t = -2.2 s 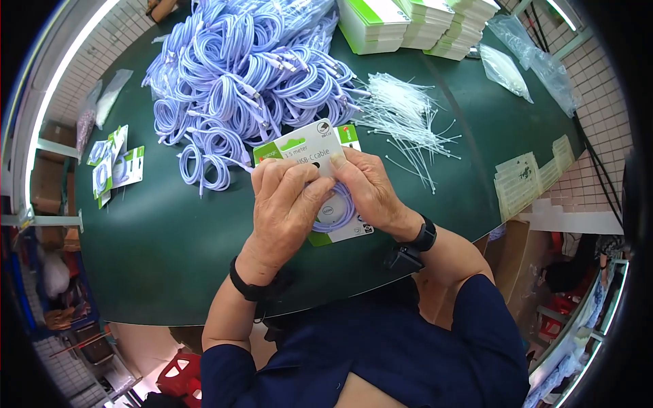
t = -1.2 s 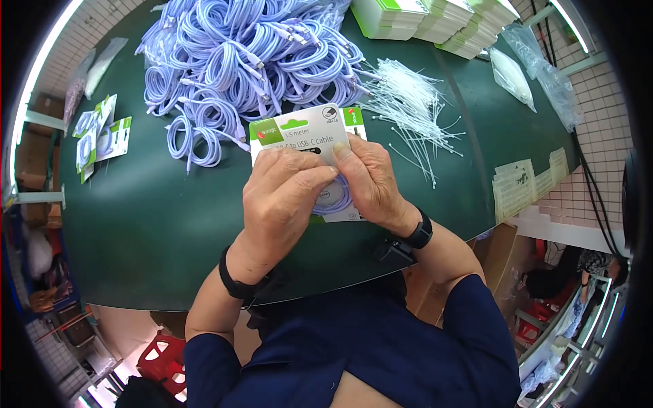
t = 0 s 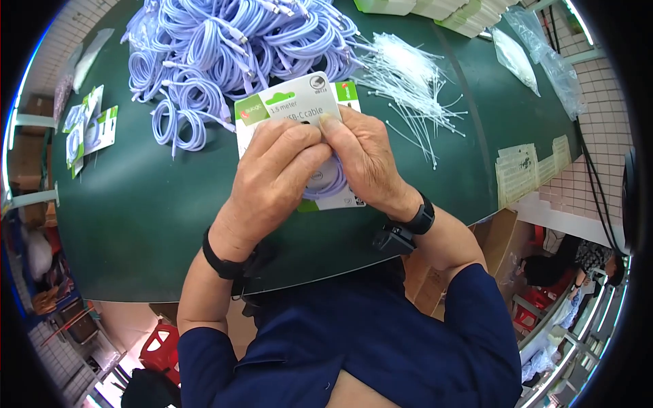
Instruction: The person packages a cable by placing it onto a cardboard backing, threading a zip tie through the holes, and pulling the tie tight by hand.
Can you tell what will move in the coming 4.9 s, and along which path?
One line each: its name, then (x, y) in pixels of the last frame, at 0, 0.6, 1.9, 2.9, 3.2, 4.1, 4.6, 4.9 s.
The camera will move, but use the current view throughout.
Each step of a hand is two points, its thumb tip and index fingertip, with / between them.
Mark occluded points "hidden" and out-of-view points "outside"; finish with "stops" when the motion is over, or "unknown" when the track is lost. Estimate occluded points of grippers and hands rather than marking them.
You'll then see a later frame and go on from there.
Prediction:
green and white cardboard backing card: (296, 143) (305, 136) (301, 142) (247, 131) (283, 172) (249, 132) (200, 135) (209, 131)
coiled lavender USB-C cable: (316, 170) (311, 162) (309, 168) (259, 139) (288, 177) (262, 146) (208, 137) hidden
white zip tie: hidden hidden hidden hidden hidden (408, 141) (385, 145) (395, 109)
left hand: (314, 174)/(327, 154) (293, 145)/(287, 124) (308, 146)/(307, 136) (207, 154)/(153, 98) (289, 172)/(237, 100) (232, 164)/(220, 132) (200, 152)/(181, 128) (225, 154)/(200, 131)
right hand: (327, 119)/(303, 124) (342, 106)/(309, 102) (332, 121)/(308, 107) (397, 121)/(402, 27) (313, 177)/(304, 132) (420, 144)/(423, 140) (388, 148)/(396, 144) (393, 122)/(396, 116)

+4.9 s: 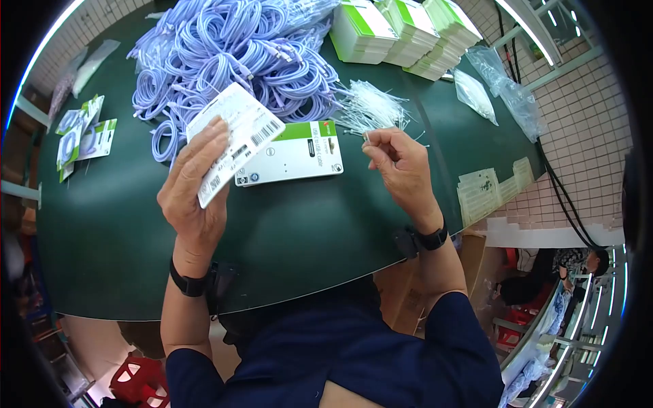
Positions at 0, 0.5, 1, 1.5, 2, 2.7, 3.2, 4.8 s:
green and white cardboard backing card: (231, 141) (234, 142) (245, 146) (245, 146) (247, 151) (313, 219) (289, 197) (280, 173)
coiled lavender USB-C cable: hidden hidden hidden hidden hidden (326, 221) (291, 196) (285, 173)
white zip tie: (367, 140) (326, 165) (323, 191) (321, 190) (306, 196) (303, 181) (286, 184) (285, 187)
left hand: (239, 161)/(225, 139) (243, 165)/(233, 161) (257, 177)/(251, 170) (258, 177)/(252, 169) (262, 180)/(261, 172) (304, 216)/(306, 208) (254, 160)/(267, 148) (266, 157)/(262, 132)
right hand: (366, 150)/(368, 145) (318, 158)/(323, 152) (314, 197)/(323, 186) (309, 197)/(320, 186) (298, 199)/(301, 188) (340, 215)/(344, 195) (304, 195)/(290, 194) (279, 216)/(296, 208)

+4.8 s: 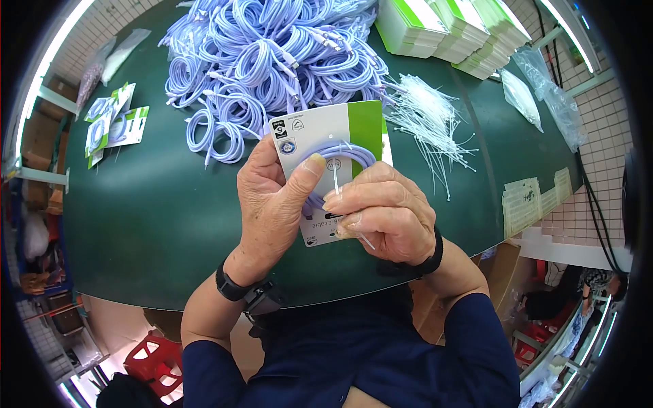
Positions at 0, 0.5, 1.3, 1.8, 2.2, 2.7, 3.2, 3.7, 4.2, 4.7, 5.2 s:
green and white cardboard backing card: (331, 175) (339, 183) (340, 187) (342, 185) (342, 186) (343, 186) (344, 186) (345, 187) (340, 186) (351, 193) (360, 202)
coiled lavender USB-C cable: (337, 176) (341, 181) (342, 185) (341, 183) (341, 184) (342, 184) (341, 186) (341, 188) (340, 186) (353, 196) (365, 208)
white zip tie: (338, 194) (344, 204) (350, 168) (349, 176) (351, 175) (350, 175) (345, 166) (354, 175) (342, 167) (355, 180) (367, 195)
left hand: (316, 158)/(312, 129) (328, 162)/(325, 139) (335, 165)/(333, 141) stops
right hand: (328, 224)/(349, 220) (336, 197)/(350, 196) (358, 175)/(352, 168) (365, 189)/(353, 172) (357, 178)/(355, 174) (357, 177)/(355, 171) (355, 180)/(347, 176) (354, 166)/(354, 162) (353, 165)/(348, 162) (391, 129)/(392, 118) (373, 164)/(369, 171)

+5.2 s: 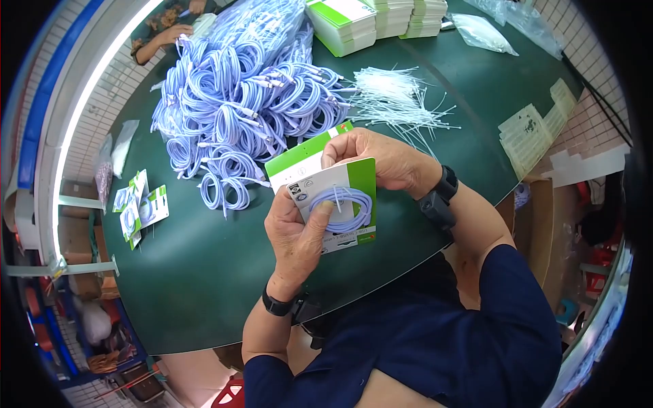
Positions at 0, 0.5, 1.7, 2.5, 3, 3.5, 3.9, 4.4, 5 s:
green and white cardboard backing card: (334, 206) (336, 208) (303, 197) (315, 179) (325, 179) (327, 167) (324, 170) (319, 168) (334, 174)
coiled lavender USB-C cable: (340, 209) (341, 212) (303, 195) (311, 176) (316, 176) (320, 163) (318, 170) (319, 166) (334, 171)
white zip tie: (337, 199) (338, 198) (288, 172) (294, 155) (302, 153) (308, 140) (304, 150) (305, 145) (306, 144)
left hand: (328, 205)/(314, 179) (329, 206)/(313, 180) (286, 177)/(267, 160) (325, 200)/(310, 170) (341, 197)/(332, 190) (339, 186)/(335, 176) (342, 190)/(338, 183) (339, 189)/(337, 181) (349, 195)/(352, 189)
right hand: (328, 173)/(332, 179) (326, 172)/(334, 172) (304, 186)/(298, 175) (317, 157)/(306, 165) (325, 150)/(321, 167) (326, 139)/(311, 144) (331, 139)/(316, 153) (337, 136)/(323, 160) (327, 140)/(317, 146)

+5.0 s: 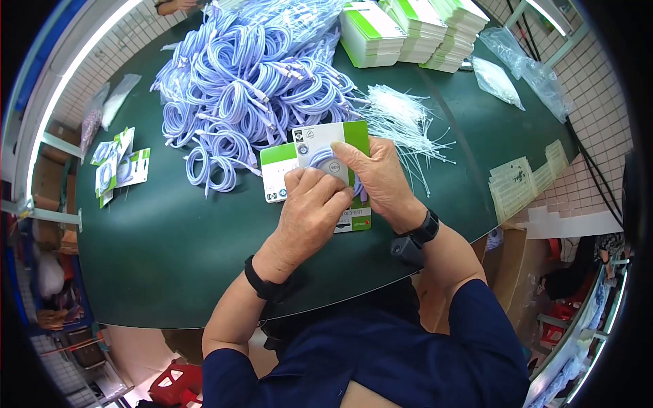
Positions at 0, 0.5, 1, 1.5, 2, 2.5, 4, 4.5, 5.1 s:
green and white cardboard backing card: (334, 177) (322, 167) (311, 184) (314, 202) (312, 207) (311, 197) (300, 160) (313, 144) (316, 146)
coiled lavender USB-C cable: (335, 174) (322, 165) (312, 184) (310, 205) (309, 208) (308, 198) (287, 174) (308, 164) (316, 160)
white zip tie: (315, 141) (316, 139) hidden hidden hidden hidden hidden hidden (315, 189)
left hand: (342, 202)/(348, 197) (333, 199)/(333, 182) (297, 167)/(305, 149) (291, 190)/(312, 178) (285, 195)/(292, 186) (287, 185)/(281, 180) (257, 178)/(235, 155) (288, 155)/(279, 119) (155, 275)/(158, 242)
right hand: (336, 143)/(324, 146) (345, 138)/(327, 163) (312, 184)/(305, 162) (317, 208)/(300, 180) (318, 211)/(300, 186) (314, 207)/(311, 179) (331, 152)/(326, 142) (320, 164)/(311, 132) (320, 160)/(320, 132)

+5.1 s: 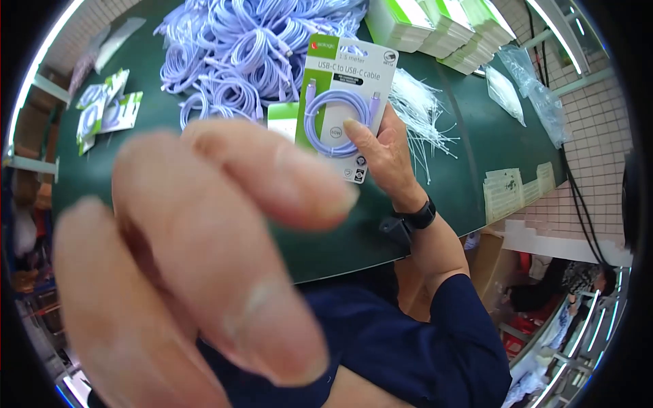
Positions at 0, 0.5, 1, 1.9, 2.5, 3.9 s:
green and white cardboard backing card: (342, 108) (335, 112) (335, 115) (334, 120) (337, 123) (335, 135)
coiled lavender USB-C cable: (339, 122) (331, 127) (333, 131) (335, 141) (340, 146) (337, 157)
left hand: (184, 213)/(199, 153) outside (349, 407)/(414, 395) (315, 132)/(346, 100) (336, 127)/(348, 109) (329, 149)/(354, 136)

